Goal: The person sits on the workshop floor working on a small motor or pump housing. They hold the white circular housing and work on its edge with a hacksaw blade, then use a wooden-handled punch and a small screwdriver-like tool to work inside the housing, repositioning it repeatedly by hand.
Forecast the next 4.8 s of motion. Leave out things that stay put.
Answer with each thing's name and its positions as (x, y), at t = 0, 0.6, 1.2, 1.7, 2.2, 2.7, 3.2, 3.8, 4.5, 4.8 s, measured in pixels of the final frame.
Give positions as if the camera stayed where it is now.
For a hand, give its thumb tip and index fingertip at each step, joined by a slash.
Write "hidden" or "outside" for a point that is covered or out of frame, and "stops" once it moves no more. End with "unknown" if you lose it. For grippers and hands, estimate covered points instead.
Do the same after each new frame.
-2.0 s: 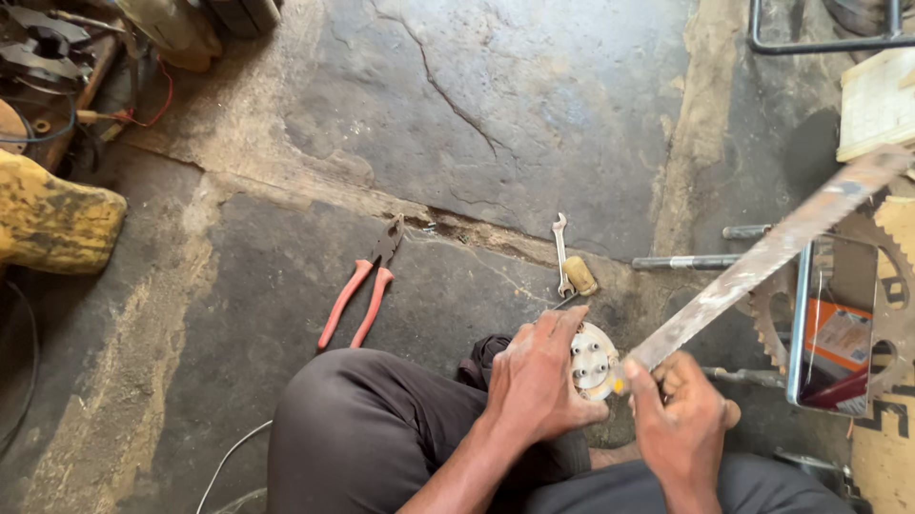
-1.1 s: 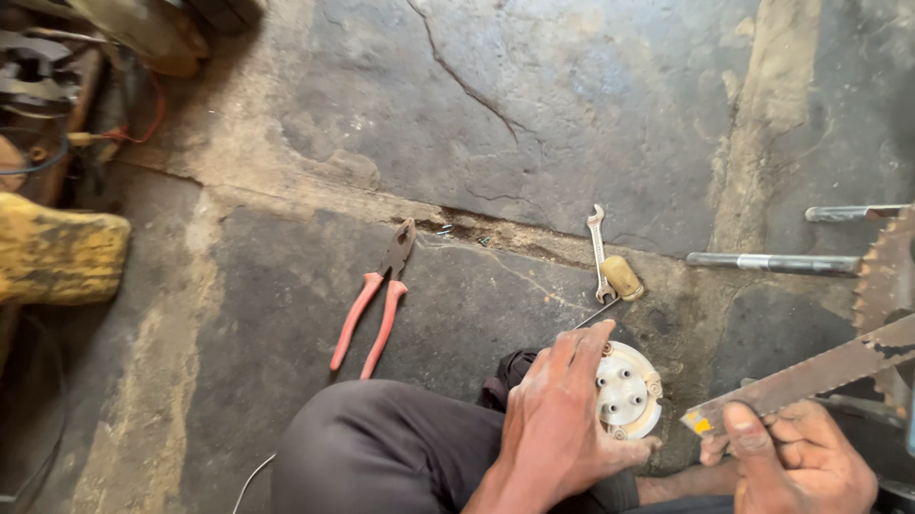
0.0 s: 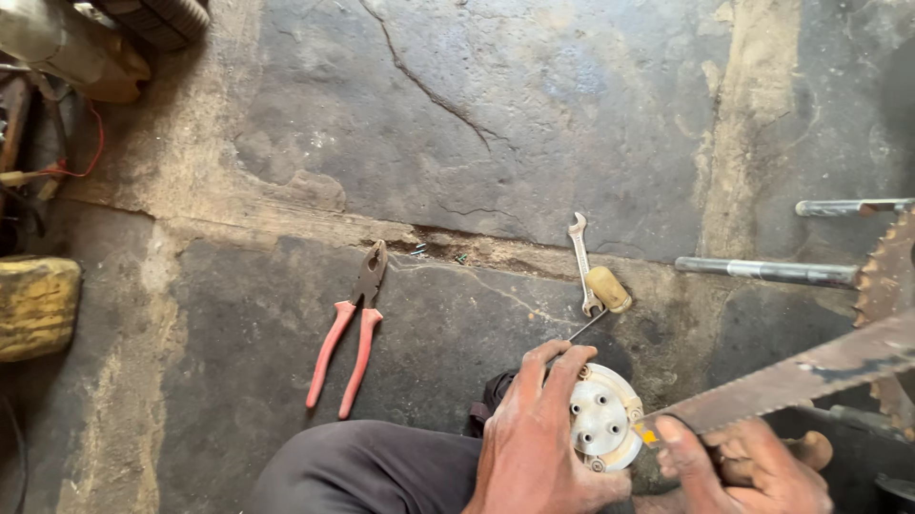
white circular motor housing: (600, 418) (613, 414) (627, 420) (631, 417) (633, 412) (636, 412) (632, 406) (627, 403) (616, 393) (619, 398)
rusty hacksaw blade: (812, 374) (835, 353) (803, 223) (828, 253) (833, 245) (821, 239) (844, 289) (867, 319) (854, 293) (846, 288)
left hand: (616, 475)/(585, 352) (628, 466)/(597, 349) (641, 473)/(613, 356) (648, 466)/(614, 354) (645, 476)/(615, 352) (649, 470)/(614, 352) (650, 456)/(609, 346) (646, 462)/(595, 348) (625, 447)/(579, 337) (629, 449)/(588, 341)
right hand: (675, 428)/(692, 426) (675, 413)/(701, 443) (673, 426)/(694, 375) (679, 422)/(704, 376) (686, 409)/(704, 367) (686, 410)/(704, 368) (692, 403)/(708, 383) (687, 396)/(725, 408) (682, 389)/(714, 409) (685, 399)/(706, 416)

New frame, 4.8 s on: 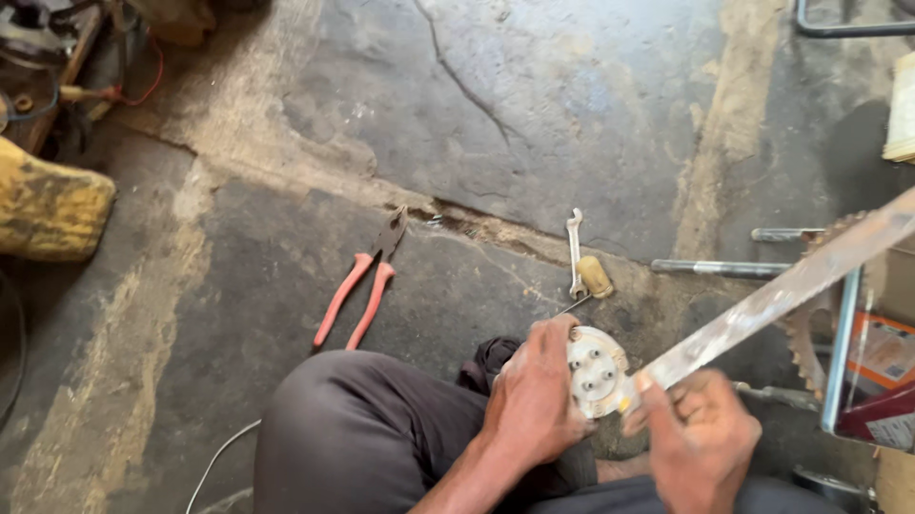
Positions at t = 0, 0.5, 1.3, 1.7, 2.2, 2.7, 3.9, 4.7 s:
white circular motor housing: (592, 371) (589, 383) (571, 381) (577, 371) (581, 363) (582, 364) (611, 371) (610, 363)
rusty hacksaw blade: (783, 293) (792, 383) (767, 247) (766, 263) (763, 225) (774, 248) (727, 189) (764, 187)
left hand: (595, 417)/(571, 320) (593, 428)/(561, 329) (577, 432)/(566, 330) (588, 423)/(572, 322) (593, 415)/(575, 316) (599, 415)/(567, 316) (617, 409)/(589, 318) (621, 406)/(589, 310)
right hand: (647, 379)/(663, 394) (716, 420)/(726, 420) (654, 365)/(661, 352) (628, 365)/(642, 358) (628, 358)/(643, 360) (631, 358)/(644, 359) (655, 349)/(680, 360) (664, 338)/(679, 342)

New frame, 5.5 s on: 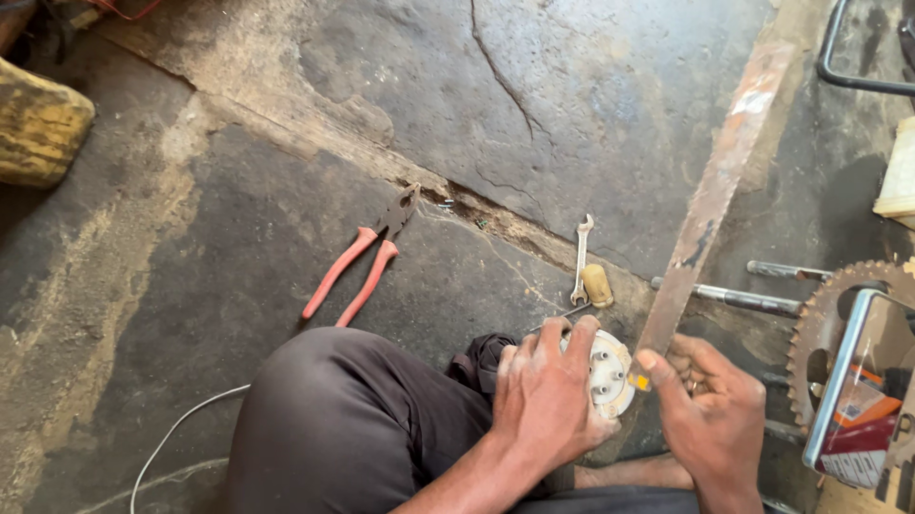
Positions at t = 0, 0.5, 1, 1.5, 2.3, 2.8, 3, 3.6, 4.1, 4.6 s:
rusty hacksaw blade: (711, 203) (675, 232) (671, 243) (722, 233) (719, 242) (733, 251) (758, 234) (793, 372) (800, 347) (800, 356)
left hand: (601, 415)/(589, 323) (600, 423)/(591, 324) (601, 418)/(584, 323) (598, 416)/(581, 317) (604, 411)/(592, 326) (609, 409)/(581, 320) (608, 411)/(569, 312) (609, 424)/(569, 320) (610, 423)/(576, 320) (625, 413)/(585, 315)
right hand: (645, 356)/(659, 337) (642, 356)/(651, 332) (636, 363)/(646, 349) (638, 365)/(649, 362) (641, 368)/(656, 375) (640, 364)/(653, 367) (650, 359)/(660, 354) (668, 382)/(681, 347) (656, 377)/(680, 345) (643, 381)/(668, 352)

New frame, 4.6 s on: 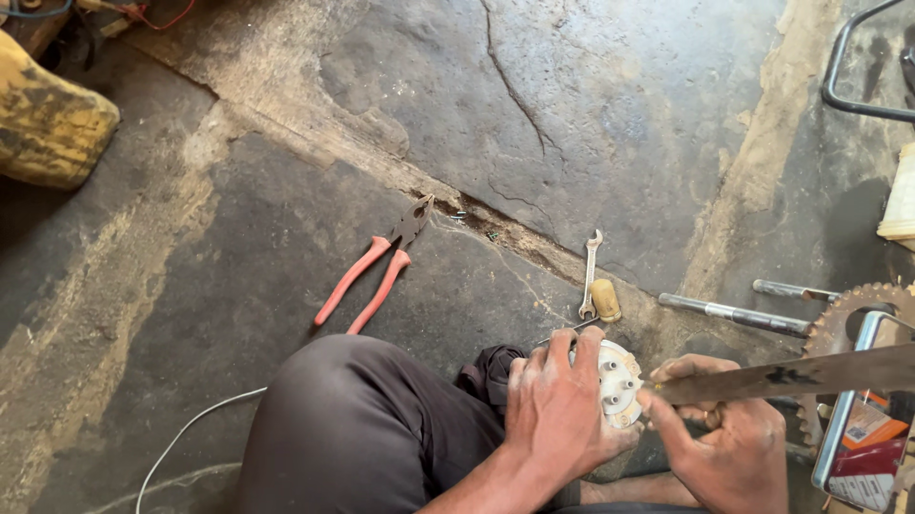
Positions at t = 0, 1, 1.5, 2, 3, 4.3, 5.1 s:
white circular motor housing: (613, 384) (615, 383) (610, 378) (606, 381) (594, 369) (594, 366) (573, 370)
rusty hacksaw blade: (808, 376) (805, 327) (827, 346) (841, 359) (853, 429) (847, 427) (773, 403)
left hand: (631, 428)/(593, 329) (632, 421)/(600, 330) (623, 417)/(595, 329) (622, 421)/(592, 327) (615, 415)/(576, 318) (615, 414)/(578, 320) (604, 416)/(552, 317)
right hand: (650, 397)/(675, 368) (644, 396)/(666, 348) (656, 396)/(672, 351) (659, 381)/(679, 355) (632, 397)/(660, 378) (634, 406)/(655, 388) (674, 416)/(693, 406)

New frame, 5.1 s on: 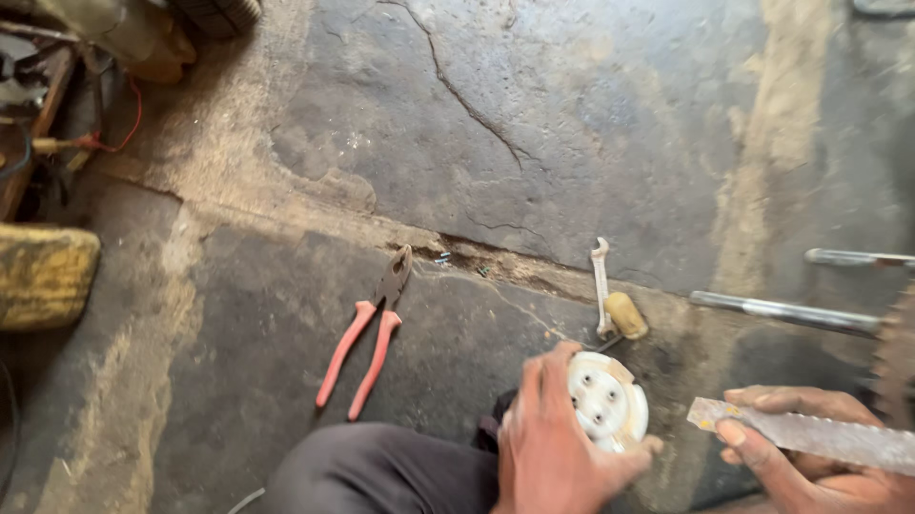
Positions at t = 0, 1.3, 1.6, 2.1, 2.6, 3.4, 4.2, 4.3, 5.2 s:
white circular motor housing: (603, 401) (601, 442) (599, 410) (611, 421) (614, 420) (617, 416) (609, 408) (607, 407) (598, 394)
rusty hacksaw blade: (844, 441) (670, 305) stops
wooden-handled screwdriver-like tool: (625, 317) (617, 328) (773, 317) (774, 460) (774, 458) (785, 450) (781, 446) (777, 437) (851, 446)
left hand: (649, 449)/(569, 344) (613, 509)/(594, 380) (620, 470)/(584, 354) (615, 483)/(600, 366) (620, 480)/(603, 362) (623, 480)/(603, 361) (622, 463)/(593, 351) (619, 462)/(594, 352) (632, 452)/(576, 344)
right hand: (742, 425)/(762, 411) (606, 331)/(630, 307) (731, 332)/(743, 280) (728, 444)/(742, 403) (730, 442)/(740, 402) (739, 434)/(751, 397) (726, 422)/(740, 390) (720, 419)/(730, 389) (786, 428)/(793, 403)

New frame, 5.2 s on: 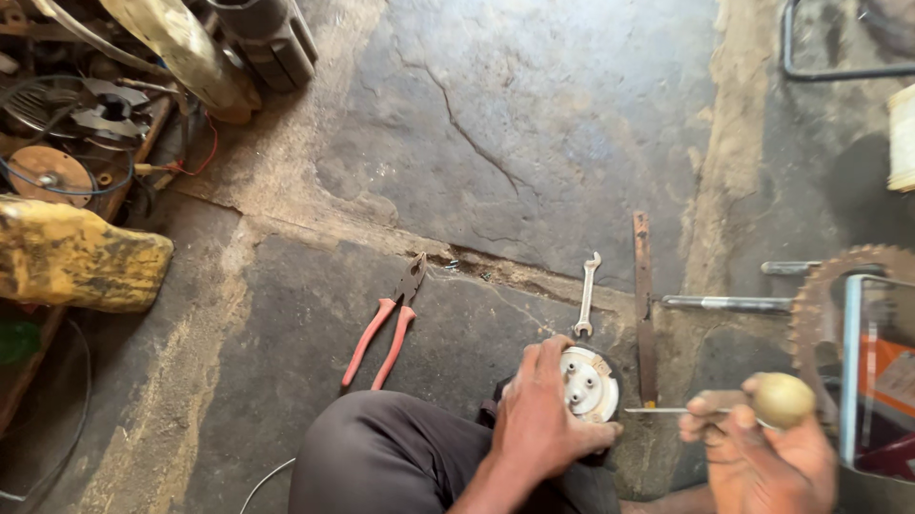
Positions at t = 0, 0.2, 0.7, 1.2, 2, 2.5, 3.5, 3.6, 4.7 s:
white circular motor housing: (585, 384) (592, 393) (599, 422) (598, 400) (595, 393) (597, 415) (591, 390) (592, 392) (597, 425)
wooden-handled screwdriver-like tool: (779, 401) (822, 419) (800, 441) (738, 403) (789, 410) (800, 460) (744, 392) (730, 388) (683, 374)
left hand: (614, 434)/(566, 342) (629, 431)/(561, 347) (667, 453)/(564, 368) (640, 445)/(568, 349) (631, 437)/(567, 347) (634, 454)/(566, 363) (626, 451)/(579, 345) (624, 453)/(582, 345) (588, 480)/(608, 379)
right hand: (748, 412)/(754, 392) (777, 432)/(785, 405) (774, 433)/(752, 403) (718, 413)/(735, 391) (751, 405)/(776, 392) (810, 450)/(792, 425) (717, 395)/(739, 368) (709, 392)/(729, 366) (677, 388)/(688, 358)

